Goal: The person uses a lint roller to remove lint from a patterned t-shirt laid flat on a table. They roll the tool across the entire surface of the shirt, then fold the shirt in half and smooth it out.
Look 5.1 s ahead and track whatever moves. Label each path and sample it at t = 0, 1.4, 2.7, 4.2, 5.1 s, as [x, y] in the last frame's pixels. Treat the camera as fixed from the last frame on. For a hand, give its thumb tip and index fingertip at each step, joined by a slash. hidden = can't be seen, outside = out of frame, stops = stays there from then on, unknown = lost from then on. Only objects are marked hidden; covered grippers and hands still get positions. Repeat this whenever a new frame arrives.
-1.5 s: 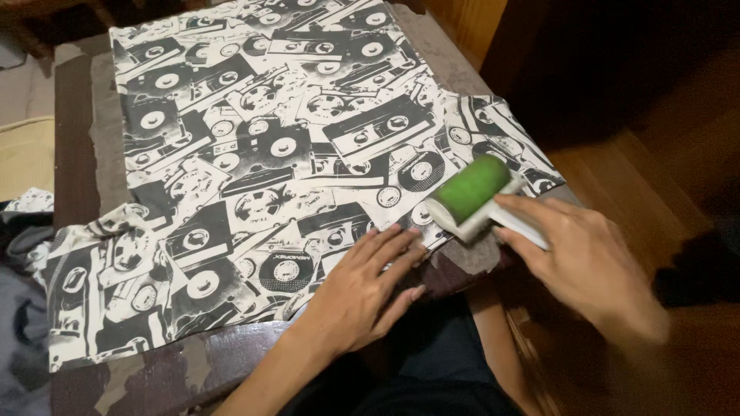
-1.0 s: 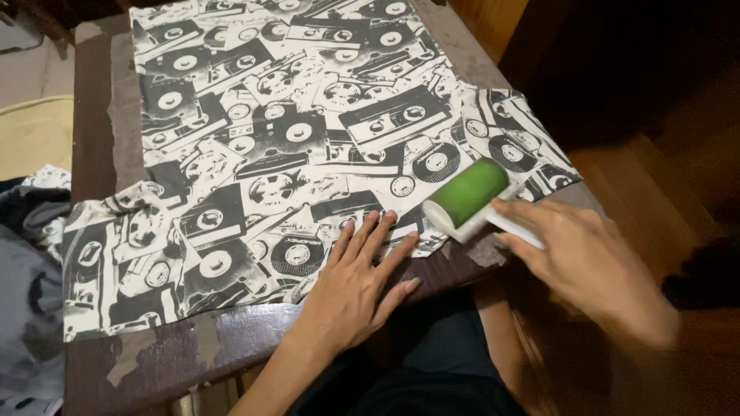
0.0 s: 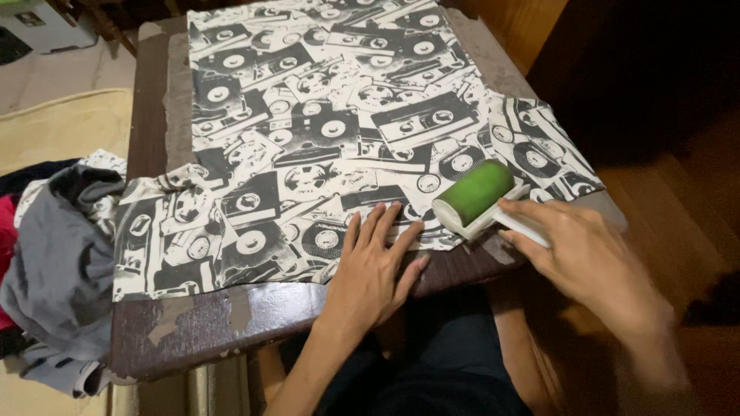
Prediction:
green lint roller with white handle: [482, 201] [427, 156] [403, 155] [431, 159] [522, 220]
right hand: [506, 238]/[506, 206] [448, 186]/[446, 154] [435, 187]/[427, 160] [457, 194]/[453, 168] [554, 253]/[547, 218]

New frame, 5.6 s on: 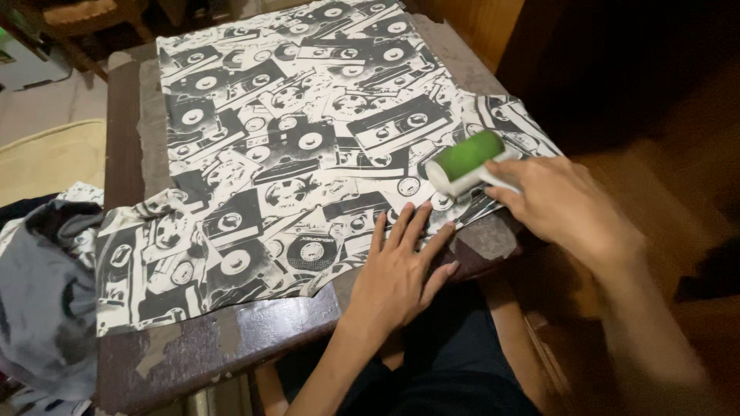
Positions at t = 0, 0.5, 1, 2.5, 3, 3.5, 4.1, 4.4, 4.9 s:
green lint roller with white handle: [473, 163] [451, 141] [463, 152] [453, 163] [424, 142] [380, 111] [360, 97] [401, 129] [393, 151]
left hand: [452, 267]/[447, 223] [451, 266]/[448, 222] [453, 268]/[442, 219] [438, 263]/[415, 212] [349, 206]/[325, 172] [335, 176]/[303, 144] [333, 177]/[299, 145] [334, 177]/[300, 147] [345, 190]/[301, 147]
right hand: [490, 195]/[489, 175] [463, 165]/[466, 143] [481, 179]/[487, 160] [480, 184]/[481, 166] [448, 166]/[444, 144] [400, 140]/[397, 121] [378, 130]/[374, 107] [429, 161]/[420, 140] [435, 175]/[418, 155]

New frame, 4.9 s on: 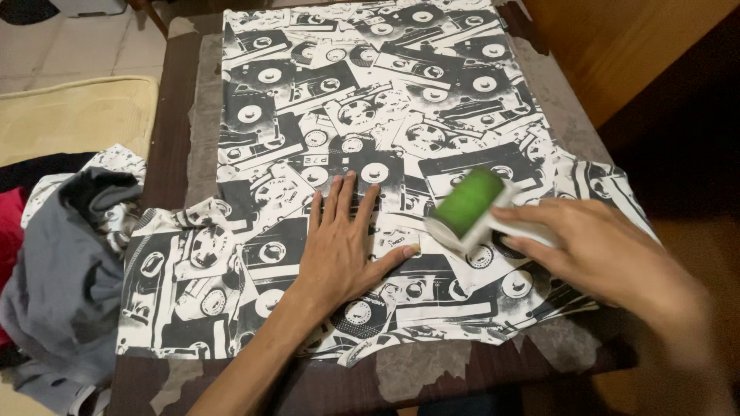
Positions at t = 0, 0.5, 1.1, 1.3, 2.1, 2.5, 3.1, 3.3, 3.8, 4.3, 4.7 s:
green lint roller with white handle: [474, 210] [441, 186] [436, 183] [403, 160] [519, 210] [478, 168] [462, 148] [474, 161] [516, 202] [562, 224] [528, 179]
left hand: [414, 250]/[370, 185] [416, 248]/[360, 181] [421, 256]/[352, 181] [422, 253]/[348, 176] [416, 255]/[405, 210] [414, 254]/[406, 210] [417, 253]/[406, 210] [414, 256]/[406, 211] [416, 258]/[411, 217] [468, 281]/[464, 228] [490, 262]/[479, 215]
right hand: [521, 255]/[502, 221] [466, 216]/[461, 190] [461, 214]/[461, 192] [425, 195]/[418, 161] [556, 247]/[553, 220] [501, 210]/[495, 180] [486, 188]/[480, 164] [498, 202]/[497, 174] [555, 254]/[546, 224] [594, 264]/[592, 240] [539, 221]/[544, 190]

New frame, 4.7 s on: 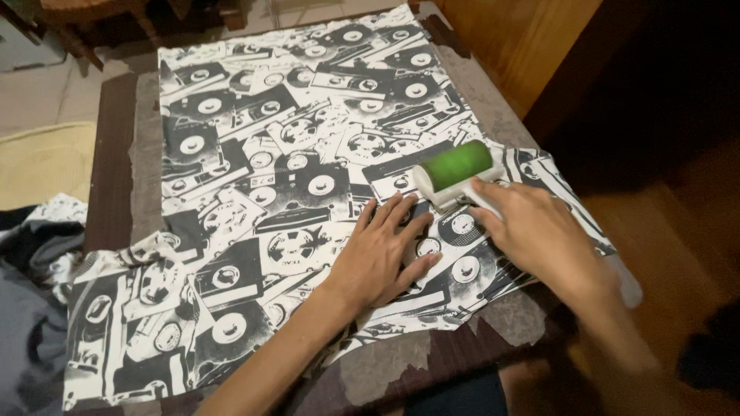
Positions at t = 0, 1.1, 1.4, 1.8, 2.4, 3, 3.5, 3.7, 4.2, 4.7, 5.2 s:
green lint roller with white handle: [459, 174] [446, 148] [475, 182] [487, 179] [473, 153] [465, 128] [468, 132] [462, 109] [476, 113] [488, 126] [492, 131]
right hand: [473, 212]/[475, 183] [458, 187]/[464, 157] [494, 226]/[496, 192] [514, 221]/[511, 204] [483, 186]/[488, 171] [467, 160]/[476, 146] [472, 168]/[479, 150] [467, 143]/[473, 123] [497, 127]/[496, 114] [508, 149]/[503, 138] [513, 152]/[509, 142]

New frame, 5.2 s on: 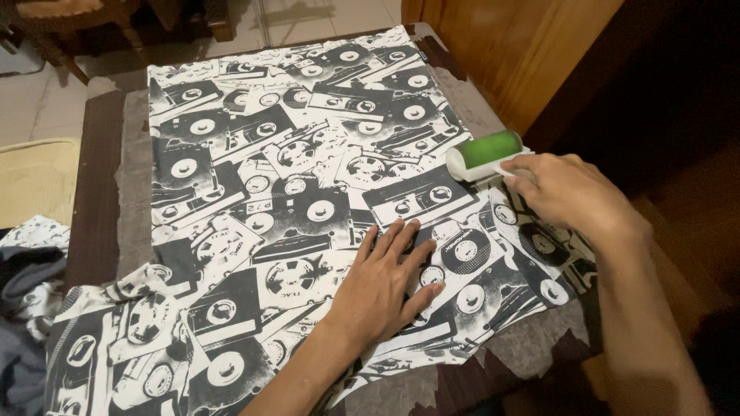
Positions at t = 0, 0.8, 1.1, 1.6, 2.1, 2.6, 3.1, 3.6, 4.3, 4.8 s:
green lint roller with white handle: [489, 157] [496, 166] [460, 168] [449, 157] [433, 139] [441, 174] [401, 153] [383, 135] [416, 175] [396, 177]
right hand: [511, 179]/[506, 168] [525, 191]/[523, 185] [492, 205]/[483, 196] [472, 179]/[476, 164] [448, 174]/[446, 146] [478, 198]/[474, 178] [416, 195]/[414, 169] [396, 172]/[395, 147] [441, 208]/[444, 187] [434, 210]/[428, 193]

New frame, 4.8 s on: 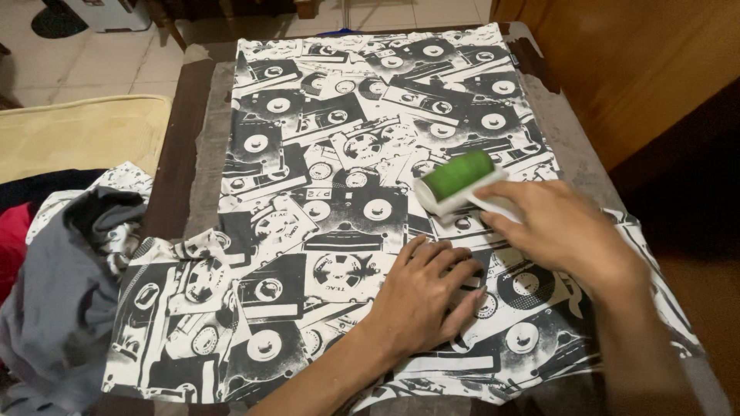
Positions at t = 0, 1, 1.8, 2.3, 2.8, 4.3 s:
green lint roller with white handle: [460, 183] [447, 174] [459, 190] [422, 199] [407, 189] [375, 155]
left hand: [477, 296]/[474, 267] [392, 236]/[368, 183] [393, 235]/[367, 182] [394, 261]/[352, 176] [383, 244]/[331, 175] [384, 242]/[333, 177]
right hand: [496, 225]/[492, 204] [473, 219]/[471, 196] [495, 228]/[491, 197] [443, 240]/[438, 218] [427, 236]/[429, 206] [403, 198]/[403, 182]

